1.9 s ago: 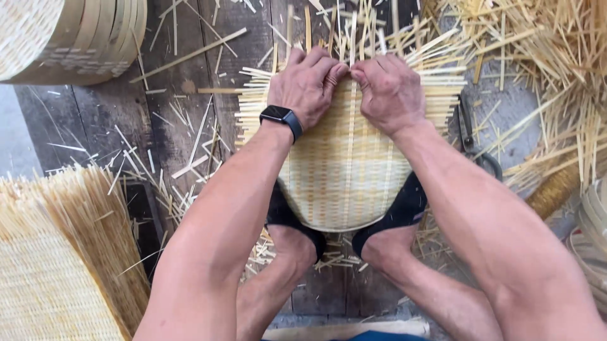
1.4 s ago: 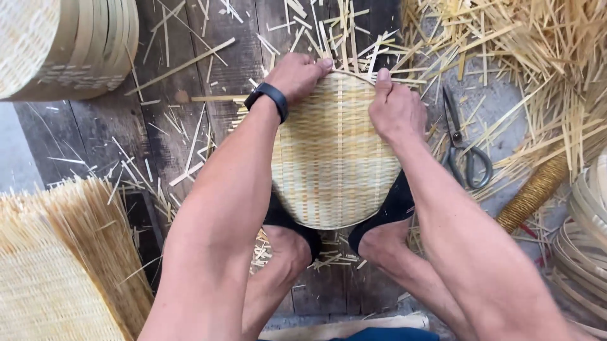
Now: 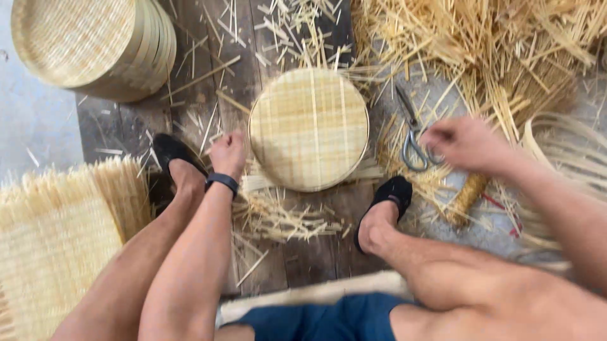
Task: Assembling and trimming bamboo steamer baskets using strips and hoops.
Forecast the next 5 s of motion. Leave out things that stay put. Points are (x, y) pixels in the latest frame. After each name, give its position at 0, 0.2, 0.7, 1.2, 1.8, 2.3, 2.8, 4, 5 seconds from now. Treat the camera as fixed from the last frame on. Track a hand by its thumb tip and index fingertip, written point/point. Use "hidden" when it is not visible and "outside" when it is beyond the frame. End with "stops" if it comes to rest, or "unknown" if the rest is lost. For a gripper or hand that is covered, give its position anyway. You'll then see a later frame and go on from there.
round woven bamboo tray with hoop rim: (309, 129) (309, 137) (326, 116) (313, 132) (307, 131) (312, 131) (315, 135) (314, 139) (306, 144)
round wooden mold with two cleats: hidden hidden (323, 112) (313, 129) (307, 128) (312, 130) (316, 134) (316, 139) (306, 144)
large metal scissors: (414, 133) (414, 133) (414, 133) (406, 137) (383, 143) (372, 122) (366, 118) (383, 128) (379, 131)
bunch of bamboo offcuts: hidden hidden hidden hidden hidden hidden (380, 119) (348, 113) (384, 135)
left hand: (239, 131)/(239, 141) (245, 125)/(244, 130) (226, 94)/(262, 93) (327, 97)/(273, 116) (332, 129)/(283, 100) (339, 139)/(296, 100) (340, 149)/(305, 100) (337, 147)/(304, 102) (343, 156)/(329, 141)
right hand: (426, 141)/(426, 138) (366, 139)/(374, 134) (409, 102)/(394, 104) (410, 164)/(428, 148) (378, 152)/(396, 143) (372, 130)/(397, 122) (382, 132)/(398, 122) (398, 135)/(404, 135) (387, 138)/(397, 130)

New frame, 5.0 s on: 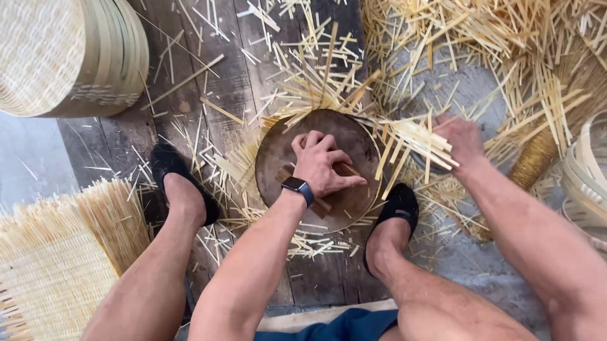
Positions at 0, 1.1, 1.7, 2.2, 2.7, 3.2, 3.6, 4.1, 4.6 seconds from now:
large metal scissors: (410, 137) (391, 127) (379, 122) (384, 135) (375, 117) (379, 118) (389, 120) (401, 120) (404, 121)
bunch of bamboo offcuts: (415, 142) (409, 150) (387, 126) (412, 153) (403, 126) (405, 124) (428, 132) (441, 132) (439, 128)
left hand: (362, 185)/(346, 165) (351, 191)/(335, 134) (337, 185)/(339, 142) (330, 187)/(346, 150) (331, 188)/(346, 151) (326, 189)/(349, 167) (321, 197)/(346, 183) (343, 175)/(318, 160) (343, 153)/(283, 141)
right hand: (419, 146)/(432, 135) (415, 138)/(426, 125) (398, 140)/(415, 118) (412, 161)/(422, 143) (405, 134)/(421, 120) (403, 127)/(419, 126) (408, 146)/(436, 119) (430, 145)/(443, 129) (423, 134)/(435, 131)

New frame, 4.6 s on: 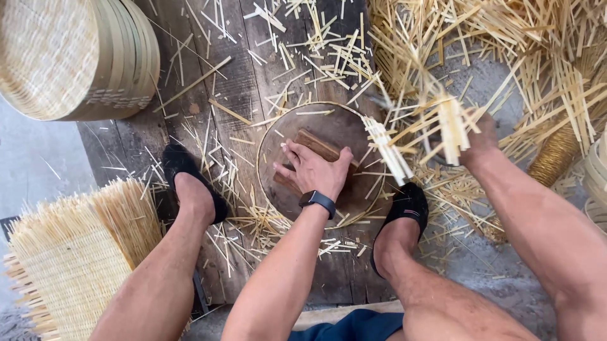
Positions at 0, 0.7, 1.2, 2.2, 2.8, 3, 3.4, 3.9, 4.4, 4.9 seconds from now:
round woven bamboo tray with hoop rim: (322, 165) (327, 168) (336, 165) (333, 168) (340, 154) (343, 140) (342, 136) (330, 110) (309, 113) (281, 127)
round wooden mold with two cleats: (322, 165) (328, 168) (344, 160) (333, 167) (337, 157) (340, 145) (340, 141) (339, 140) (383, 196) (369, 153)
large metal scissors: (413, 118) (506, 80) (484, 109) stops
bunch of bamboo offcuts: (450, 125) (540, 88) (551, 86) stops
left hand: (349, 152)/(288, 142) (347, 144)/(305, 134) (374, 112)/(363, 110) (287, 131)/(280, 127) (285, 183)/(285, 190) (312, 189)/(309, 194) (324, 194)/(317, 199) (315, 173)/(287, 145) (262, 128)/(263, 104) (183, 96)/(198, 131)
right hand: (433, 131)/(446, 128) (456, 124)/(459, 131) (395, 161)/(396, 159) (389, 177)/(396, 173) (400, 157)/(406, 155) (398, 170)/(399, 167) (397, 164)/(400, 163) (328, 158)/(340, 129) (420, 191)/(408, 152) (403, 178)/(387, 173)

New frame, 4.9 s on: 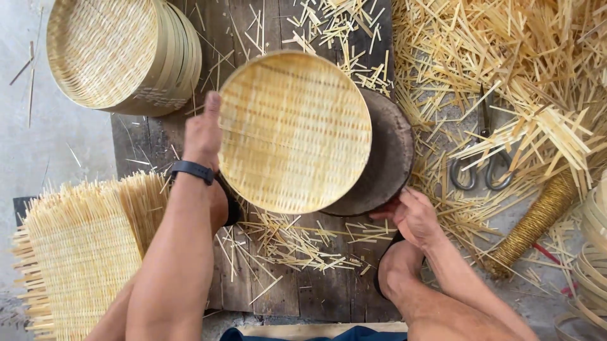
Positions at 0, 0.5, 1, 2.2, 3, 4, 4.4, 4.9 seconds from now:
round woven bamboo tray with hoop rim: (292, 133) (351, 169) (352, 167) (75, 45) (80, 50) (91, 55) stops
round wooden mold with two cleats: (375, 156) (306, 124) (306, 124) (306, 124) (306, 124) (306, 124) hidden hidden
square woven bamboo mat: hidden hidden hidden hidden hidden outside (319, 152) (331, 149)
left hand: (210, 91)/(216, 125) (337, 99)/(327, 110) (358, 246)/(367, 218) (123, 86)/(129, 70) (131, 92)/(104, 69) outside (323, 232)/(337, 210) (269, 158)/(259, 153)
right hand: (399, 191)/(384, 186) (442, 149)/(421, 142) (428, 162)/(417, 156) (436, 189)/(430, 190) (437, 179)/(425, 186) (386, 193)/(382, 200) (419, 149)/(405, 145) (406, 155)/(408, 139)

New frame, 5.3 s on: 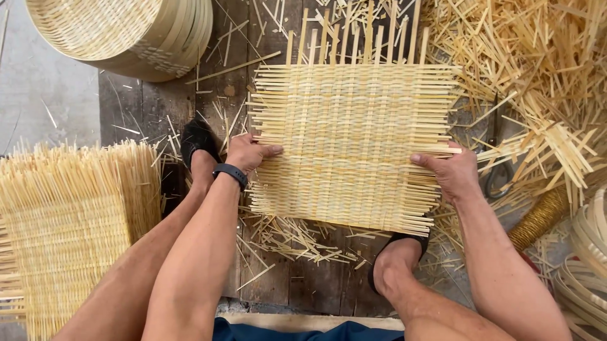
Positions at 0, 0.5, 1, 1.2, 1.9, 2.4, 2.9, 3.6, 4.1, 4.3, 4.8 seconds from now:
thin bamboo hoop: hidden hidden outside outside outside (480, 267) (464, 199) (449, 116) (420, 101) (420, 103) (372, 118)
left hand: (280, 148)/(272, 137) (323, 206)/(358, 165) (331, 217)/(361, 162) (333, 218)/(362, 164) (533, 161)/(552, 124) (404, 110)/(397, 187) (357, 113)/(387, 150) (308, 82)/(312, 116) (291, 73)/(301, 105) (284, 93)/(307, 115) (284, 113)/(284, 111)
right hand: (414, 158)/(422, 142) (415, 159)/(424, 144) (597, 233)/outside outside outside (387, 189)/(453, 179) (459, 123)/(490, 109) outside/(573, 105) (595, 93)/(543, 131) (601, 88)/(560, 138) (468, 122)/(468, 119)

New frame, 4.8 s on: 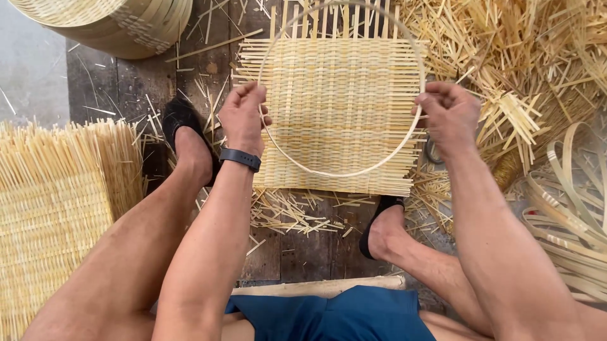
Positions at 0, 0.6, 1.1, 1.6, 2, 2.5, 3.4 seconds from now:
thin bamboo hoop: (341, 88) (325, 118) (329, 119) (328, 119) (328, 128) (329, 118) (329, 128)
left hand: (257, 84)/(256, 85) (261, 121)/(255, 114) (266, 123)/(258, 118) (265, 128)/(259, 125) (263, 133)/(259, 129) (326, 53)/(322, 52) (331, 56)/(318, 70)
right hand: (425, 89)/(425, 87) (388, 120)/(393, 114) (390, 123)/(397, 119) (390, 127)/(395, 123) (388, 133)/(394, 127) (297, 184)/(296, 150) (365, 67)/(371, 80)

